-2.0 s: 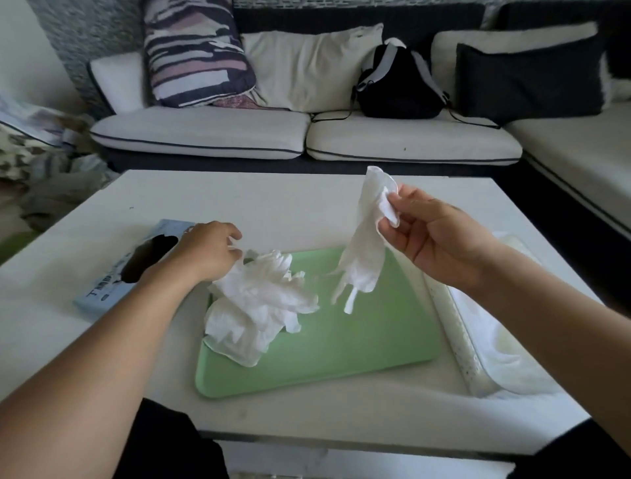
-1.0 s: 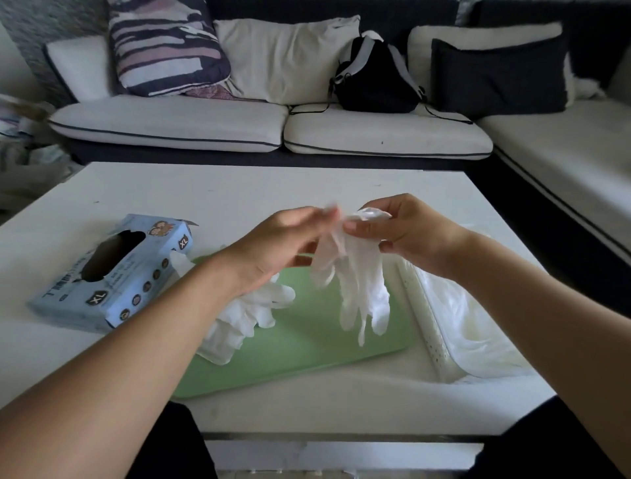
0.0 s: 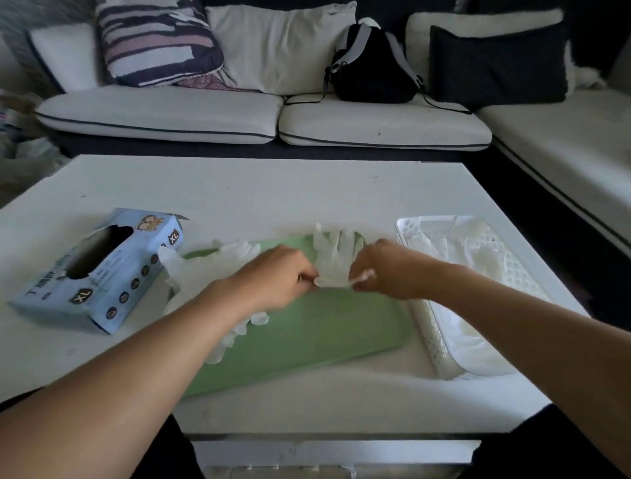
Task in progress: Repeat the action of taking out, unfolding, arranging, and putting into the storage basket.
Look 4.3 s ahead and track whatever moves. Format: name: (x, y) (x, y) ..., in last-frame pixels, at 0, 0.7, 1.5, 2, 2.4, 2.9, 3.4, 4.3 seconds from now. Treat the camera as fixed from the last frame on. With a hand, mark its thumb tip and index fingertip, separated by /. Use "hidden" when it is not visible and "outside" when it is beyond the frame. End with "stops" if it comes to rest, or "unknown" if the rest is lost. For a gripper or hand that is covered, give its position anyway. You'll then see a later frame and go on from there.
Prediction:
white disposable glove: (335, 261) (350, 309) (345, 303) (343, 300) (341, 302) (342, 304) (342, 317) (342, 317)
left hand: (314, 284)/(312, 288) (334, 313)/(329, 308) (333, 327)/(331, 270) (334, 331)/(316, 275) (332, 292)/(318, 279) (337, 312)/(317, 276) (296, 296)/(296, 263) (226, 279)/(229, 273)
right hand: (357, 286)/(352, 280) (341, 290)/(338, 275) (334, 274)/(333, 232) (351, 273)/(347, 248) (357, 313)/(367, 299) (351, 311)/(363, 296) (319, 305)/(314, 287) (264, 284)/(276, 271)

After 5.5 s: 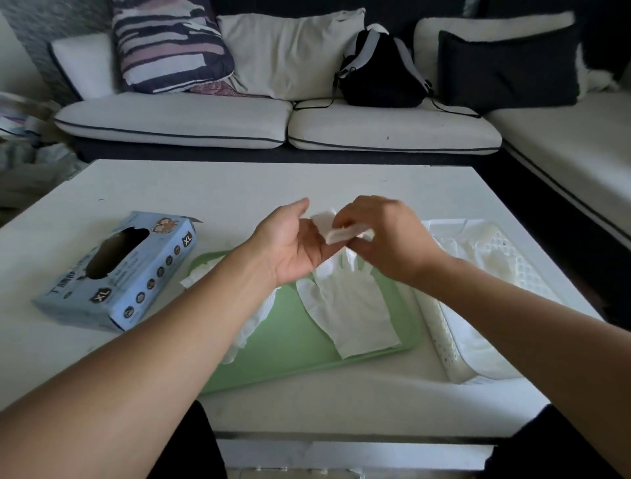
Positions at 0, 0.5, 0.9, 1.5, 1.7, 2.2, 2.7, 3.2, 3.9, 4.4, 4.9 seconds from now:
white disposable glove: (337, 231) (388, 240) (361, 234) (340, 293) (352, 319) (332, 209) (345, 277) (347, 283) (352, 303) stops
left hand: (307, 200)/(342, 225) (368, 237)/(366, 222) (334, 210)/(341, 226) (353, 259)/(354, 249) (347, 304)/(351, 307) (329, 176)/(337, 175) (340, 324)/(344, 319) (326, 322)/(326, 335) (328, 281)/(324, 252) (321, 287)/(327, 264) (331, 286)/(317, 274)
right hand: (337, 238)/(338, 227) (376, 191)/(364, 207) (379, 188)/(371, 196) (385, 275)/(387, 274) (387, 300)/(397, 297) (368, 176)/(364, 173) (374, 306)/(365, 307) (373, 327)/(368, 327) (367, 285)/(358, 269) (353, 292)/(344, 267) (359, 296)/(353, 271)

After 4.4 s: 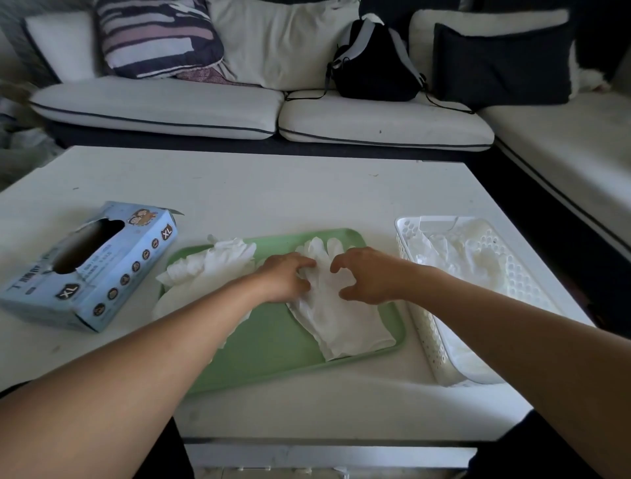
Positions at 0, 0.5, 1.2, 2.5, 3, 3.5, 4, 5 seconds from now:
white disposable glove: (337, 301) (338, 301) (337, 287) (348, 271) (363, 255) (486, 200) (533, 194) (499, 313)
left hand: (307, 284)/(314, 260) (317, 283)/(303, 271) (352, 350)/(330, 333) (341, 270)/(334, 277) (355, 204)/(358, 197) (476, 118)/(487, 136) (531, 125)/(522, 138) (499, 316)/(479, 298)
right hand: (339, 290)/(331, 264) (345, 294)/(340, 268) (370, 338)/(365, 321) (364, 261)/(361, 260) (388, 216)/(370, 200) (542, 91)/(514, 115) (594, 114)/(613, 142) (495, 313)/(482, 282)

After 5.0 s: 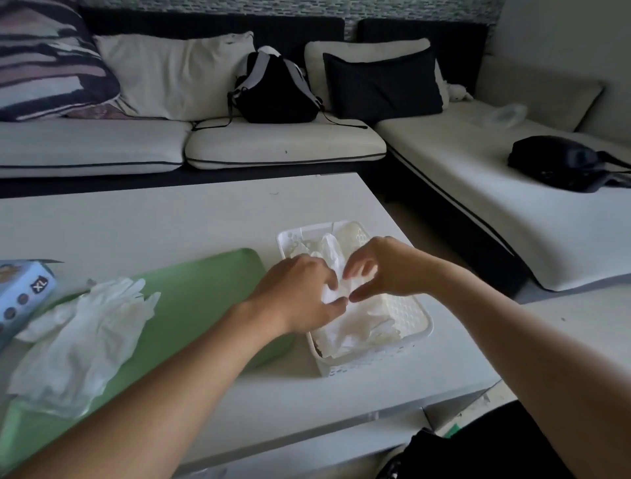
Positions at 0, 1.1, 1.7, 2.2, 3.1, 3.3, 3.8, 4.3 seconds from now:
white disposable glove: (347, 301) (324, 284) (324, 284) (324, 284) (324, 284) (324, 284) hidden hidden
white disposable glove: hidden hidden hidden hidden (92, 344) (99, 350) (180, 298) (183, 268)
left hand: (347, 303)/(337, 291) (207, 323)/(206, 286) (248, 311)/(248, 276) (147, 313)/(146, 273) (77, 367)/(72, 294) (91, 349)/(90, 297) (82, 283)/(128, 272) (164, 247)/(187, 239)
right hand: (348, 302)/(340, 277) (327, 263)/(328, 266) (364, 240)/(341, 239) (194, 286)/(188, 269) (125, 371)/(124, 375) (140, 362)/(137, 375) (151, 243)/(147, 251) (174, 232)/(199, 221)

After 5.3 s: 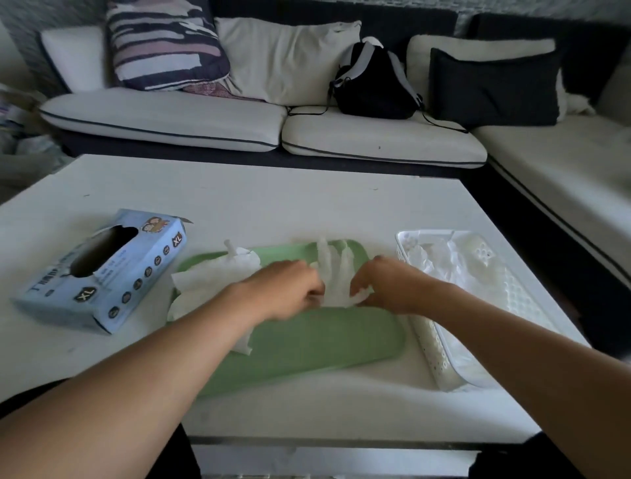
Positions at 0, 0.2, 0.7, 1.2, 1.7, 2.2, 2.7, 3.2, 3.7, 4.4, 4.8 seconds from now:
white disposable glove: (336, 277) (335, 286) (348, 310) (345, 307) (338, 308) (335, 314) stops
white disposable glove: hidden hidden hidden hidden hidden (224, 306) (225, 304) (251, 270) (334, 240) (356, 237) (344, 260)
left hand: (316, 298)/(301, 300) (328, 324)/(308, 325) (346, 328)/(319, 302) (340, 343)/(322, 286) (336, 352)/(312, 288) (227, 301)/(239, 245) (189, 343)/(223, 259) (194, 319)/(225, 254) (232, 343)/(263, 266) (379, 273)/(370, 232) (349, 222)/(365, 226)
right hand: (357, 300)/(349, 291) (363, 319)/(352, 314) (352, 298)/(352, 283) (343, 282)/(353, 278) (344, 324)/(348, 308) (257, 318)/(243, 285) (244, 333)/(245, 330) (288, 232)/(283, 240) (361, 202)/(350, 189) (356, 237)/(334, 237) (347, 236)/(352, 211)

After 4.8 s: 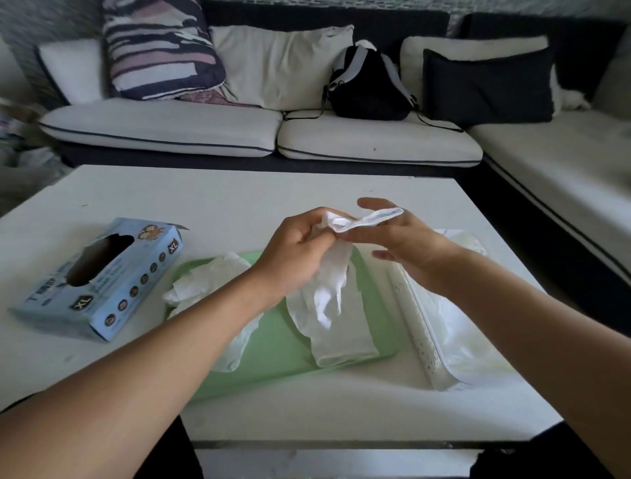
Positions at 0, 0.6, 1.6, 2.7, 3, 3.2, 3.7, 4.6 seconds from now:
white disposable glove: (333, 262) (343, 298) (327, 285) (328, 294) (326, 290) (327, 291) (343, 270) (526, 282)
left hand: (337, 225)/(353, 228) (335, 245)/(340, 249) (311, 328)/(310, 327) (342, 352)/(316, 340) (356, 350)/(328, 332) (334, 338)/(326, 332) (335, 241)/(339, 246) (489, 208)/(487, 214)
right hand: (334, 238)/(341, 213) (349, 245)/(344, 251) (353, 322)/(345, 321) (360, 349)/(359, 350) (356, 338)/(359, 336) (358, 336)/(363, 336) (351, 268)/(333, 256) (515, 200)/(503, 205)

